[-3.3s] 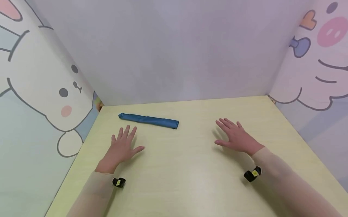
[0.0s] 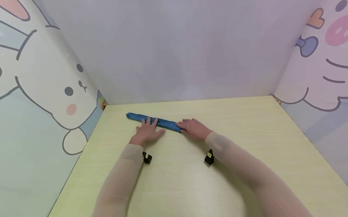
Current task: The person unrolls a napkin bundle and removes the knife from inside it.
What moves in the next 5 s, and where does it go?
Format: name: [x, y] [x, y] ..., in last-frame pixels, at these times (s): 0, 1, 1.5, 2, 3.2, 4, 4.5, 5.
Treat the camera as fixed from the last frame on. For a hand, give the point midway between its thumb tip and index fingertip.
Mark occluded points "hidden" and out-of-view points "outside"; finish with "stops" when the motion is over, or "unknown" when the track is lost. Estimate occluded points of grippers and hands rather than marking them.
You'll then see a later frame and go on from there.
rolled blue napkin bundle: [156, 122] [166, 130] [169, 133] [170, 134] [170, 134] [170, 134] [171, 135] [179, 135]
right hand: [179, 129] [188, 145] [188, 154] [186, 157] [178, 148] [179, 149] [179, 149] [187, 150]

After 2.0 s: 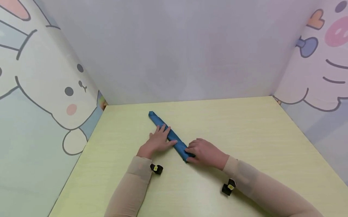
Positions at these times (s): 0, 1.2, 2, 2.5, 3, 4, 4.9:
rolled blue napkin bundle: [170, 134] [170, 134] [170, 134] [171, 135] [180, 135] [187, 134] [187, 133]
right hand: [186, 157] [179, 148] [179, 149] [180, 149] [187, 151] stops

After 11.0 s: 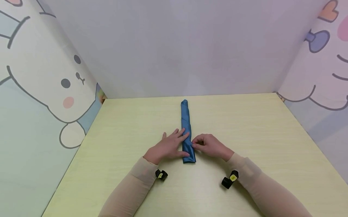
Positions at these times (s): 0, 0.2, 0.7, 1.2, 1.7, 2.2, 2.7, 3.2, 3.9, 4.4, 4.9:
right hand: [193, 147] [193, 147] [193, 146] [195, 150] [204, 157] [206, 158] [201, 156] [193, 150] [188, 150] stops

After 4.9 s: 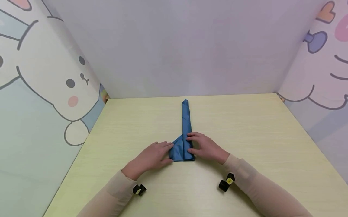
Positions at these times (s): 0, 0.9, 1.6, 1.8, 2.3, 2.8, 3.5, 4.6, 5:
left hand: [173, 155] [161, 159] [179, 149] [179, 150] unknown
right hand: [188, 147] [188, 147] [187, 147] [187, 146] [180, 145] [181, 146] unknown

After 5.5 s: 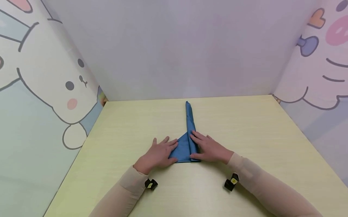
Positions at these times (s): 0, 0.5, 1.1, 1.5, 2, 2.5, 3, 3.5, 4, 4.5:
rolled blue napkin bundle: [190, 133] [190, 133] [189, 133] [183, 134] [173, 134] hidden hidden hidden hidden hidden

